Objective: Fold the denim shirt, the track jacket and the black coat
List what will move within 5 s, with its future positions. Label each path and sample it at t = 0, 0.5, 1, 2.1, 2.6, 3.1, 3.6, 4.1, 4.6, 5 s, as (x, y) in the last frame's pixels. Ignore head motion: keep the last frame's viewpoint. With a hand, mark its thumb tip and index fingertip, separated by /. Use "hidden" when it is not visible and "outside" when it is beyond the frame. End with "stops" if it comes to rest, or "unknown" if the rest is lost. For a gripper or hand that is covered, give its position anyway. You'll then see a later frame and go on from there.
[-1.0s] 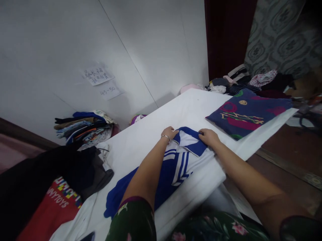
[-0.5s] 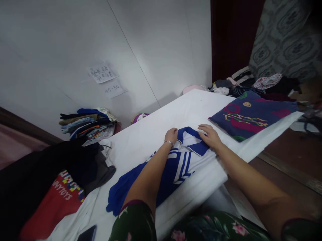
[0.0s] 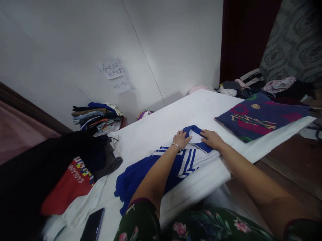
blue and white track jacket: (176, 165) (172, 164) (175, 166) (174, 166) (175, 165) (171, 166) (168, 169) stops
left hand: (191, 137)/(186, 132) (167, 171)/(161, 161) (166, 177)/(160, 166) (127, 181)/(128, 183) (132, 179)/(124, 176) (124, 183)/(116, 179) (145, 178)/(142, 170) stops
right hand: (201, 138)/(199, 133) (203, 138)/(200, 134) (180, 154)/(177, 145) (181, 157)/(178, 148) (180, 156)/(178, 148) (176, 161)/(174, 152) (165, 154)/(163, 153) (165, 154)/(164, 154) (164, 153)/(166, 155) (166, 150)/(166, 152)

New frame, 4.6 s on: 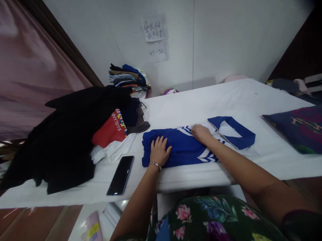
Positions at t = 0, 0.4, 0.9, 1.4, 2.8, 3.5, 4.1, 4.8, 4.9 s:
right hand: (192, 131)/(193, 134) (195, 129)/(194, 131) (201, 124)/(200, 127) unknown

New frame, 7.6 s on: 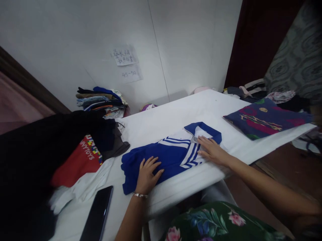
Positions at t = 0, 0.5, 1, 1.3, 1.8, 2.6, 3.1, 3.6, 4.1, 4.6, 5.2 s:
left hand: (162, 170)/(161, 163) (162, 170)/(162, 163) (162, 170)/(162, 163) (163, 170)/(162, 164) (148, 167)/(147, 162) (135, 158)/(135, 157) (135, 164)/(125, 161) (145, 177)/(147, 175) (144, 176)/(150, 168) (150, 172)/(152, 169) (147, 176)/(144, 173)
right hand: (198, 152)/(195, 139) (181, 144)/(181, 136) (192, 131)/(194, 125) (193, 130)/(194, 126) (182, 152)/(179, 144) (183, 152)/(180, 144) (182, 151)/(179, 144) (175, 174)/(171, 171) (177, 168)/(175, 168) (176, 165)/(174, 166) (180, 169)/(177, 166)

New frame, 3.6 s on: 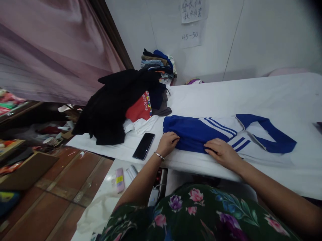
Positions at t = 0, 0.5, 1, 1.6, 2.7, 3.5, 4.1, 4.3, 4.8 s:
left hand: (178, 139)/(180, 138) (177, 138)/(184, 135) (183, 137)/(185, 136) (180, 139)/(177, 136) (167, 131)/(169, 131) (189, 122)/(189, 120) (190, 120)/(190, 119) (188, 120)/(190, 119) (184, 115)/(184, 115)
right hand: (207, 149)/(203, 146) (209, 146)/(206, 146) (210, 144)/(206, 143) (212, 149)/(209, 145) (223, 152)/(215, 146) (226, 120)/(224, 119) (230, 119)/(231, 121) (229, 121)/(233, 122) (230, 121)/(230, 117)

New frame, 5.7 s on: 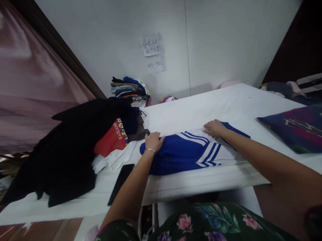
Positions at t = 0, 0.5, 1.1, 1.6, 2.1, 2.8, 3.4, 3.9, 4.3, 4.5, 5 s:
left hand: (163, 136)/(160, 135) (165, 140)/(161, 140) (165, 140)/(162, 140) (169, 143)/(168, 139) (182, 164)/(182, 160) (186, 162)/(184, 162) (182, 163)/(182, 162) (179, 166)/(176, 164) (163, 157)/(162, 154) (158, 155)/(158, 156) (150, 153)/(143, 149)
right hand: (203, 130)/(204, 128) (222, 113)/(221, 110) (219, 123)/(216, 124) (251, 158)/(246, 153) (248, 154)/(243, 152) (222, 157)/(218, 155) (223, 159)/(218, 157) (222, 160)/(215, 155) (195, 152)/(190, 142) (194, 157)/(190, 147) (200, 138)/(195, 137)

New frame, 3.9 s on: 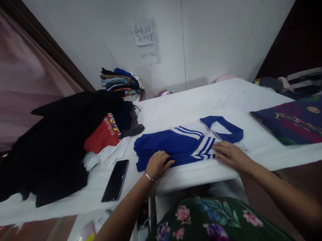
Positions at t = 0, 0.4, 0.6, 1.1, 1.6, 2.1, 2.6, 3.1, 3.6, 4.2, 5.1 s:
left hand: (173, 160)/(171, 159) (157, 152)/(157, 149) (152, 151)/(152, 151) (144, 148)/(137, 145) (146, 147)/(139, 142) (190, 132)/(190, 129) stops
right hand: (215, 154)/(209, 149) (190, 147)/(185, 137) (189, 151)/(185, 142) (194, 132)/(190, 131) (192, 130)/(190, 131) (195, 129)/(194, 131) (195, 129)/(194, 131) (196, 127)/(195, 129) (190, 132)/(189, 128) (193, 131)/(194, 133) (190, 128)/(191, 129)

